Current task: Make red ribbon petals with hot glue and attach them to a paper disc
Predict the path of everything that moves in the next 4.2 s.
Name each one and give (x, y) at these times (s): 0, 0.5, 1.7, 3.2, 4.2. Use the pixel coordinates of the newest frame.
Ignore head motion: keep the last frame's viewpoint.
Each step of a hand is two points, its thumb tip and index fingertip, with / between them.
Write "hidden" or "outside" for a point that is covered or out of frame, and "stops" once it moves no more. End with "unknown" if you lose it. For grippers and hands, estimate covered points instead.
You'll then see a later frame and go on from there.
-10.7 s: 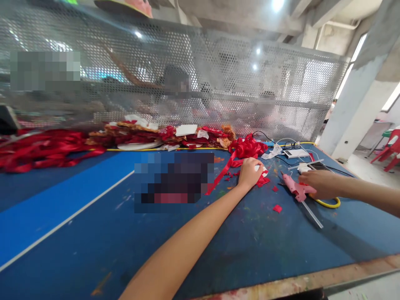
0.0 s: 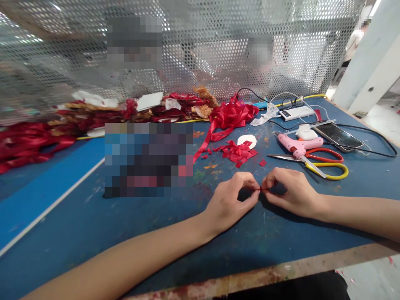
white paper disc: (247, 142) (247, 142) (247, 142) (235, 144) (245, 136)
bunch of red ribbon scraps: (238, 153) (238, 153) (238, 153) (243, 156) (248, 158)
left hand: (254, 192)/(256, 184) (254, 189)/(254, 181) (256, 206)/(260, 202) (256, 209)/(258, 204) (254, 210)/(258, 205)
right hand: (268, 189)/(269, 192) (269, 186)/(271, 190) (218, 143)/(217, 142) (219, 136)/(240, 145) (236, 137)/(233, 138)

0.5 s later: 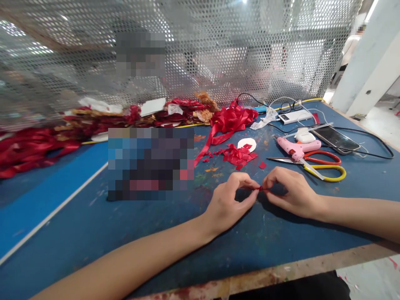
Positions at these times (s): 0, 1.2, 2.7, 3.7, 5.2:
white paper disc: (247, 145) (247, 145) (236, 147) (245, 140) (243, 141)
bunch of red ribbon scraps: (238, 157) (238, 157) (243, 159) (248, 161) (248, 161)
left hand: (254, 191)/(253, 184) (256, 208)/(260, 205) (256, 211)/(258, 206) (254, 212)/(258, 207) (216, 151)/(221, 149)
right hand: (268, 188)/(270, 191) (218, 146)/(217, 145) (220, 140)/(240, 148) (236, 140)/(233, 142) (237, 143)/(238, 145)

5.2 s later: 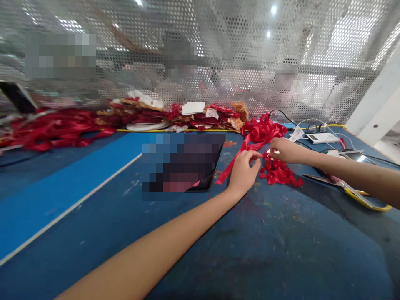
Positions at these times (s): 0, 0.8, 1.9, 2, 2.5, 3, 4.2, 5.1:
white paper disc: (274, 153) (270, 155) (279, 157) (280, 155) (289, 148) (282, 163) (274, 147) (270, 151)
bunch of red ribbon scraps: (278, 172) (278, 172) (278, 172) (278, 172) (283, 174) (283, 179) (283, 175) (283, 175)
left hand: (256, 160)/(262, 158) (243, 158)/(248, 157) (273, 188)/(266, 168) (275, 188)/(269, 169) (281, 193)/(280, 169) (282, 169)/(274, 163) (275, 173)/(265, 156) (254, 172)/(258, 158)
right hand: (271, 154)/(271, 157) (269, 152)/(258, 153) (282, 149)/(279, 153) (284, 150)/(282, 151) (282, 142)/(292, 151) (277, 167)/(283, 158) (281, 144)/(277, 144) (270, 147)/(271, 150)

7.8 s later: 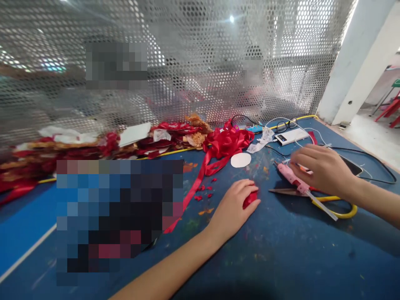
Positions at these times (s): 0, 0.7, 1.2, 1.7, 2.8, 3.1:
bunch of red ribbon scraps: (250, 199) (236, 182) (222, 186) (221, 187) (219, 186) (226, 180)
left hand: (258, 199)/(259, 190) (242, 174)/(235, 194) (228, 167)/(226, 189) (224, 165)/(226, 188) (222, 162)/(225, 184) (239, 171)/(234, 182)

